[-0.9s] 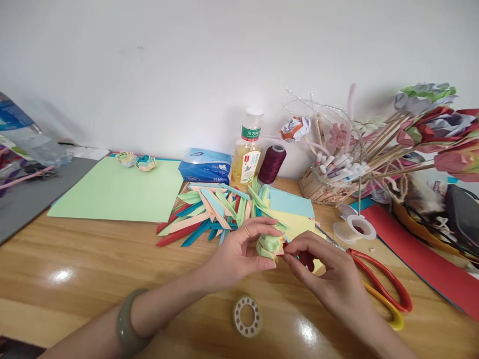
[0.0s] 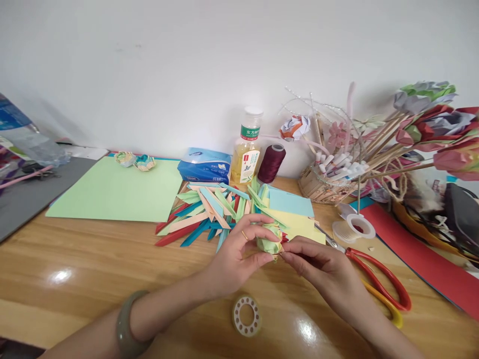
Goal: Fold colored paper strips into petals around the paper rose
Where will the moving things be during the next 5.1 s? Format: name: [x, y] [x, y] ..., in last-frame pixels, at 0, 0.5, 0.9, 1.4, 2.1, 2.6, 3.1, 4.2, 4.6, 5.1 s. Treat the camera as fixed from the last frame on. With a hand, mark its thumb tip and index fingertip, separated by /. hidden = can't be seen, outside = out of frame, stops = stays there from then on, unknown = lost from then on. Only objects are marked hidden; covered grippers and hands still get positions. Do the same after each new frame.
paper rose with red center and green-yellow petals: [271, 240] [272, 243] [272, 243] [272, 244] [274, 243] [274, 244] [275, 245] stops
left hand: [273, 257]/[280, 245] [275, 259]/[281, 248] [276, 263]/[279, 247] [277, 264]/[280, 245] [274, 262]/[278, 249] [275, 265]/[278, 251] [274, 265]/[276, 251] [276, 268]/[279, 251] [276, 269]/[281, 254] [271, 265]/[289, 260]
right hand: [281, 252]/[274, 257] [282, 251]/[273, 255] [284, 248]/[276, 254] [281, 249]/[276, 253] [286, 250]/[279, 257] [283, 250]/[278, 257] [285, 250]/[279, 256] [288, 256]/[281, 261] [289, 254]/[284, 266] [291, 255]/[287, 261]

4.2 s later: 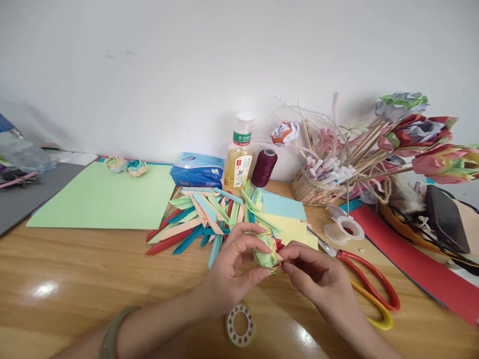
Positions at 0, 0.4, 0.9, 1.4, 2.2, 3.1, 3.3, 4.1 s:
left hand: [268, 273]/[270, 256] [268, 274]/[272, 260] [263, 270]/[281, 265] [263, 270]/[276, 261] [264, 269]/[271, 255] [264, 270]/[277, 261] [263, 270]/[282, 265] [264, 274]/[290, 261]

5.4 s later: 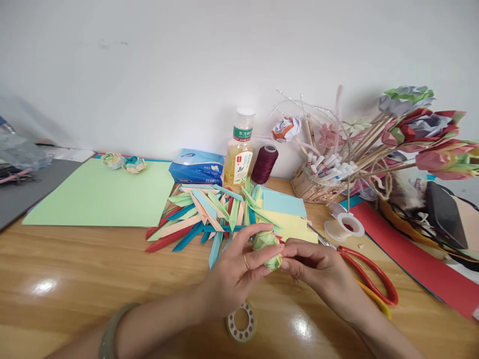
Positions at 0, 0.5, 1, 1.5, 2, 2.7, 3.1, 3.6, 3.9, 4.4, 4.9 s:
paper rose with red center and green-yellow petals: [268, 250] [271, 253] [266, 263] [272, 278] [264, 283] [261, 275] [258, 269] [258, 277] [259, 277] [259, 278] [259, 256]
left hand: [266, 268]/[291, 249] [269, 270]/[288, 245] [262, 236]/[278, 241] [258, 234]/[278, 261] [261, 235]/[280, 275] [256, 232]/[277, 254] [250, 230]/[272, 251] [254, 229]/[281, 261] [260, 234]/[282, 262] [262, 235]/[275, 274] [250, 232]/[270, 236]
right hand: [274, 259]/[274, 269] [271, 259]/[279, 270] [279, 259]/[278, 264] [275, 258]/[278, 272] [273, 257]/[282, 273] [266, 276]/[269, 279] [271, 275]/[263, 273] [276, 282]/[263, 275] [279, 277]/[262, 274] [281, 280]/[265, 275] [278, 270]/[272, 280]

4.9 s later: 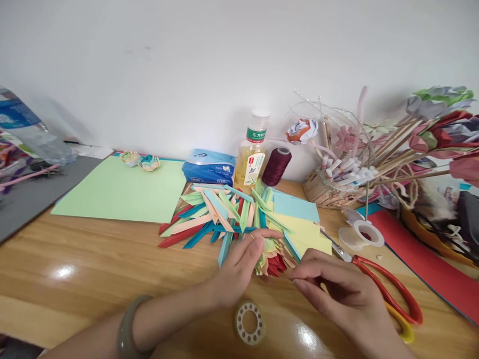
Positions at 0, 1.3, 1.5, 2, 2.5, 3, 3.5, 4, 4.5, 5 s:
left hand: [262, 234]/[282, 240] [276, 274]/[296, 247] [273, 270]/[292, 243] [274, 271]/[293, 245] [273, 269]/[290, 246] [275, 271]/[292, 248] [277, 275]/[289, 244] [275, 257]/[282, 238] [270, 256]/[281, 236] [277, 258]/[286, 242]
right hand: [291, 275]/[284, 285] [296, 265]/[292, 276] [294, 266]/[285, 269] [290, 264]/[284, 271] [294, 263]/[282, 266] [287, 261]/[279, 265] [286, 262]/[283, 269] [295, 271]/[286, 271] [290, 270]/[279, 273] [285, 264]/[279, 275]

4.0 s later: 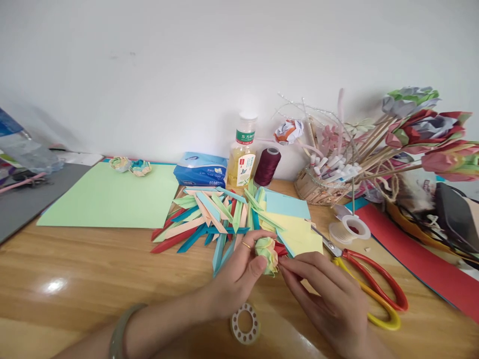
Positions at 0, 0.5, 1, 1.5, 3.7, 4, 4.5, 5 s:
paper rose with red center and green-yellow petals: [269, 255] [267, 251] [270, 257] [268, 252] [264, 271] [265, 274] [264, 270] [265, 262]
left hand: [266, 255]/[273, 236] [262, 254]/[272, 234] [268, 256]/[277, 240] [268, 248]/[273, 237] [255, 228]/[275, 252] [255, 229]/[273, 251] [255, 232]/[275, 249] [244, 222]/[275, 242]
right hand: [286, 268]/[277, 268] [281, 267]/[270, 270] [276, 262]/[271, 273] [278, 259]/[270, 267] [286, 285]/[274, 270] [277, 288]/[266, 264] [283, 272]/[273, 273] [287, 266]/[279, 270]

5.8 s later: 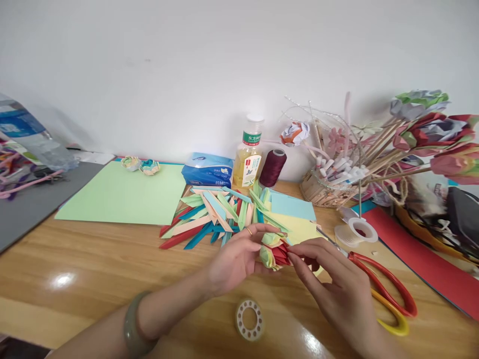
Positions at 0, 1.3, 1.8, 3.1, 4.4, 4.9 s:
left hand: [266, 243]/[277, 231] [281, 267]/[281, 229] [280, 265]/[280, 234] [280, 265]/[278, 232] [280, 273]/[285, 240] [280, 270]/[293, 237]
right hand: [293, 255]/[288, 254] [286, 253]/[286, 262] [289, 254]/[283, 258] [289, 255]/[283, 258] [290, 254]/[290, 263] [286, 253]/[289, 266]

